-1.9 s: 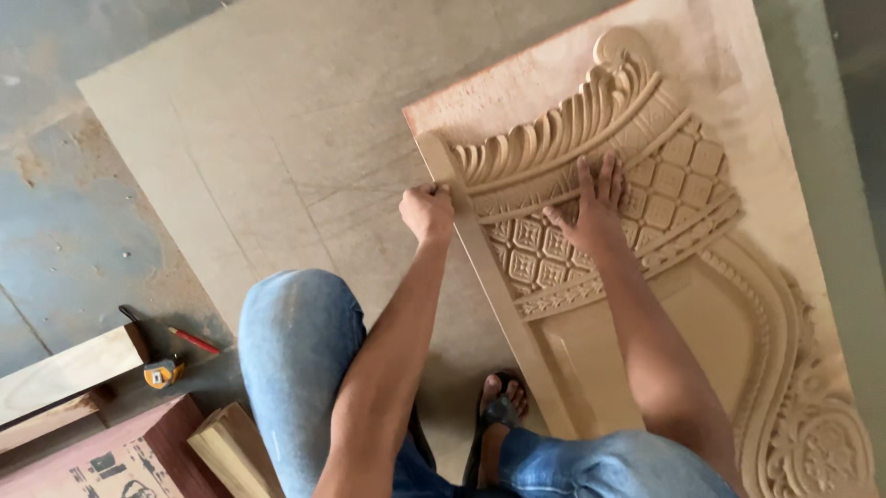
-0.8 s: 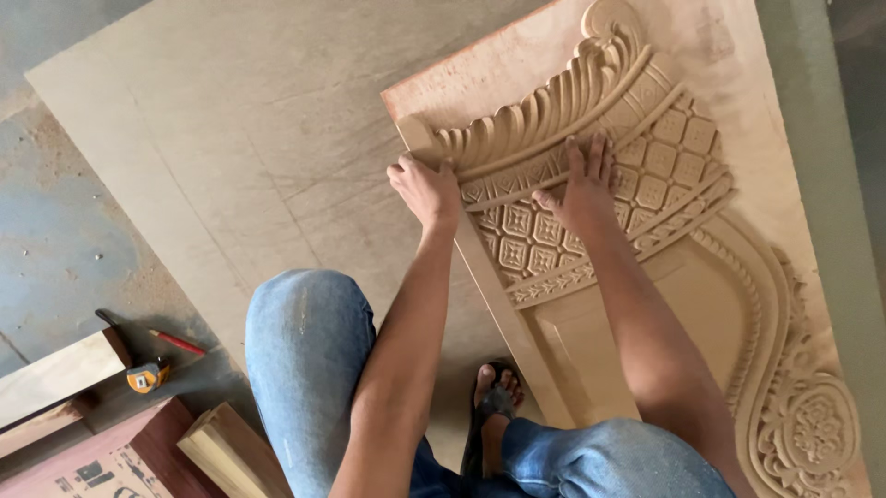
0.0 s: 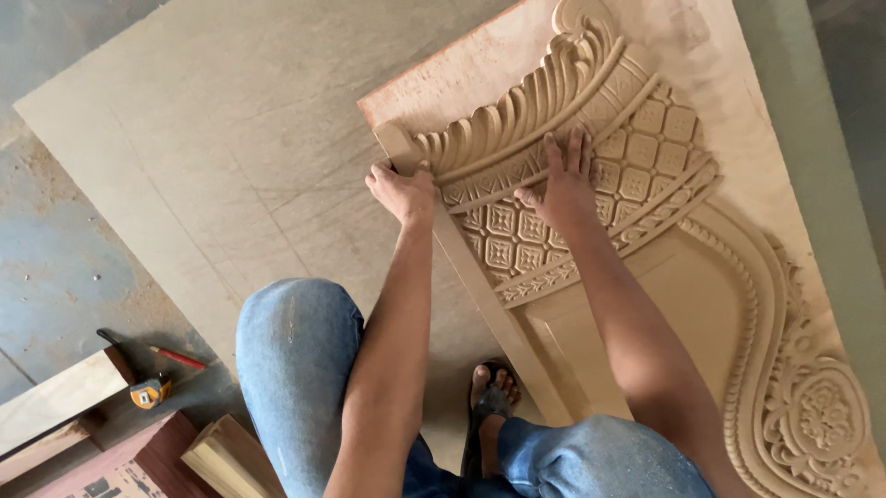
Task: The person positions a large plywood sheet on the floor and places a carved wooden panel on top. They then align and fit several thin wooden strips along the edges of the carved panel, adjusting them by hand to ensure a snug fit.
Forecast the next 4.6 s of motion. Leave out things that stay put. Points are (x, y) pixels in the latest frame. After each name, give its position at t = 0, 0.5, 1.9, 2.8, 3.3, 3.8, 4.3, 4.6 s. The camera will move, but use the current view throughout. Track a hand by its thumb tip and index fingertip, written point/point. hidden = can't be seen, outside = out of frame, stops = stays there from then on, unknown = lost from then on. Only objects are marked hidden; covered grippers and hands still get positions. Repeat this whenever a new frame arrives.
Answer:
carved wooden panel: (692, 304) (687, 303) (695, 307) (696, 322) (695, 245) (653, 367) stops
left hand: (423, 165)/(394, 166) (424, 165)/(390, 165) (392, 140)/(374, 119) (422, 146)/(397, 110) (491, 122)/(486, 84) (501, 112)/(498, 73) (493, 107)/(489, 64) (478, 110)/(462, 48)
right hand: (518, 194)/(550, 132) (516, 195)/(551, 134) (519, 195)/(555, 134) (517, 197)/(542, 138) (529, 150)/(544, 113) (536, 130)/(554, 97) (531, 121)/(553, 82) (455, 237)/(480, 215)

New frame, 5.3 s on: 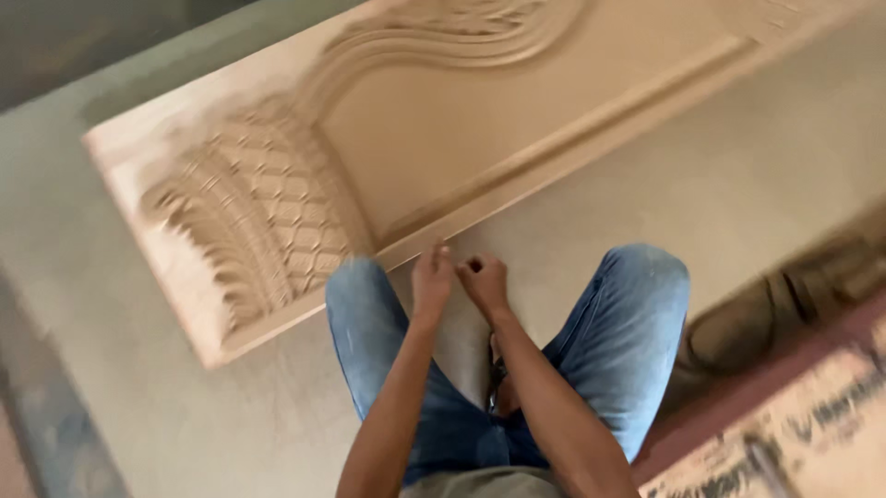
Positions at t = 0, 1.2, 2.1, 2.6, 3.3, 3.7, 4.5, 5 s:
left hand: (444, 253)/(441, 241) (419, 261)/(418, 254) (423, 260)/(419, 254) (423, 262)/(419, 255) (422, 264)/(418, 257) (424, 252)/(423, 246) (425, 261)/(421, 256) (429, 261)/(426, 254)
right hand: (460, 263)/(467, 265) (438, 253)/(434, 250) (439, 249)/(440, 250) (437, 253)/(432, 249) (434, 251)/(435, 249) (439, 252)/(434, 246) (435, 245)/(436, 245) (441, 253)/(438, 250)

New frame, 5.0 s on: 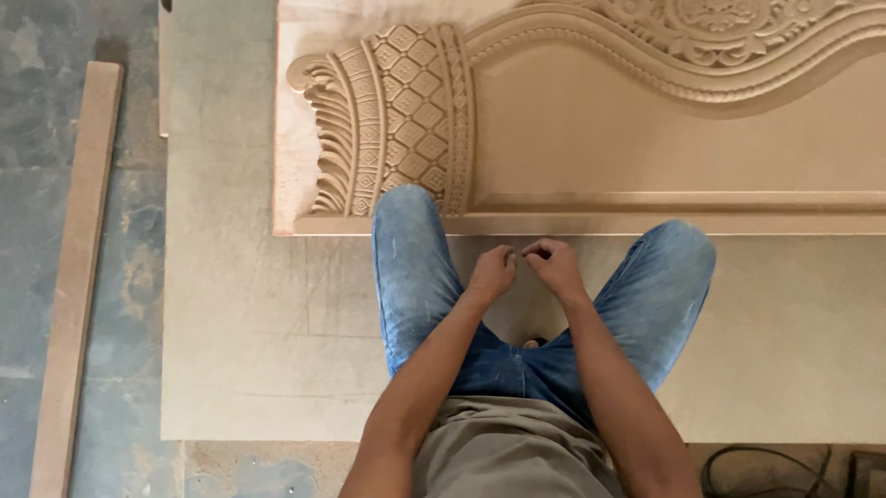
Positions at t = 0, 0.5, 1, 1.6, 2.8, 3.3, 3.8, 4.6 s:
carved wooden panel: (651, 138) (651, 138) (651, 138) (651, 138) (651, 138) (651, 138) (528, 85) (552, 78)
left hand: (512, 257)/(510, 249) (517, 257)/(514, 250) (515, 265)/(516, 257) (508, 273)/(508, 262) (373, 210)/(351, 232) (360, 229)/(351, 228) (361, 229)/(362, 238) (363, 219)/(356, 241)
right hand: (528, 255)/(526, 251) (530, 259)/(526, 256) (522, 264)/(523, 258) (514, 269)/(516, 263) (371, 148)/(375, 142) (345, 159)/(339, 143) (396, 196)/(372, 160) (401, 200)/(379, 163)

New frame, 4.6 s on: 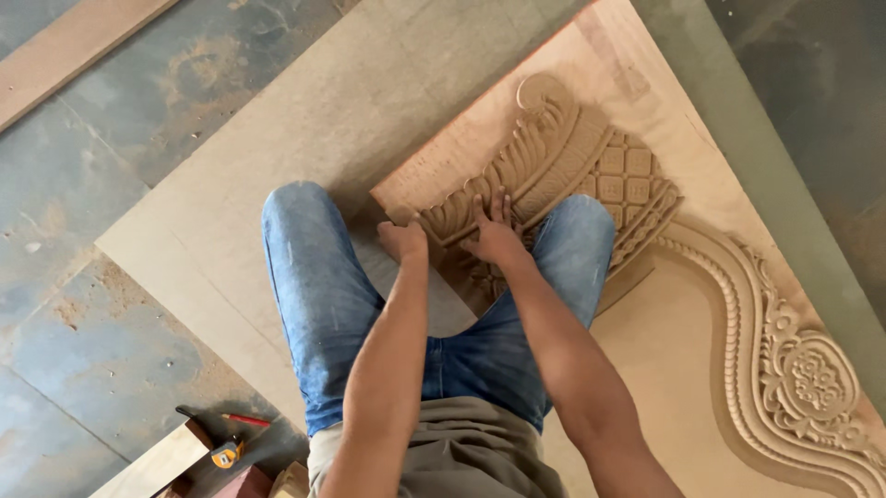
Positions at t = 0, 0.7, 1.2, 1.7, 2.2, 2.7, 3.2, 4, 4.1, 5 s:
carved wooden panel: (678, 332) (678, 329) (679, 326) (673, 319) (672, 315) (668, 310) (655, 294) (659, 297) (654, 295) (668, 298)
left hand: (414, 213)/(390, 222) (419, 210)/(395, 221) (420, 205)/(400, 219) (400, 206)/(398, 216) (401, 206)/(396, 218) (402, 199)/(395, 206) (402, 207)/(392, 196) (437, 225)/(418, 201) (437, 227)/(420, 196) (419, 237)/(430, 206)
right hand: (462, 248)/(477, 195) (462, 241)/(476, 188) (465, 235)/(477, 183) (460, 231)/(474, 183) (459, 230)/(473, 181) (460, 220)/(476, 172) (466, 213)/(479, 164) (455, 205)/(472, 186) (459, 209)/(474, 183) (465, 231)/(478, 190)

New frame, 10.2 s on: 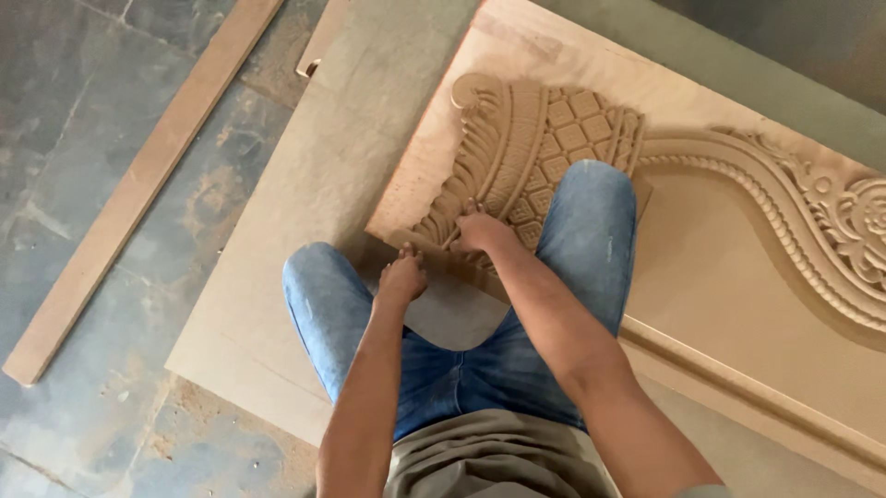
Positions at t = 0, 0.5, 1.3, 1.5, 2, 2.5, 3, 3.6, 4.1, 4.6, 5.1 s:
left hand: (423, 272)/(420, 252) (421, 273)/(418, 250) (414, 274)/(417, 253) (413, 274)/(417, 253) (411, 272)/(418, 255) (412, 265)/(412, 251) (414, 268)/(413, 252) (414, 268)/(413, 251) (414, 270)/(413, 252) (413, 270)/(404, 243) (415, 259)/(407, 232)
right hand: (453, 249)/(455, 214) (454, 248)/(455, 212) (457, 247)/(456, 212) (459, 248)/(456, 212) (455, 250)/(455, 213) (457, 250)/(456, 212) (456, 249)/(456, 213) (456, 252)/(456, 214) (456, 252)/(456, 214) (459, 254)/(457, 217) (446, 245)/(435, 203)

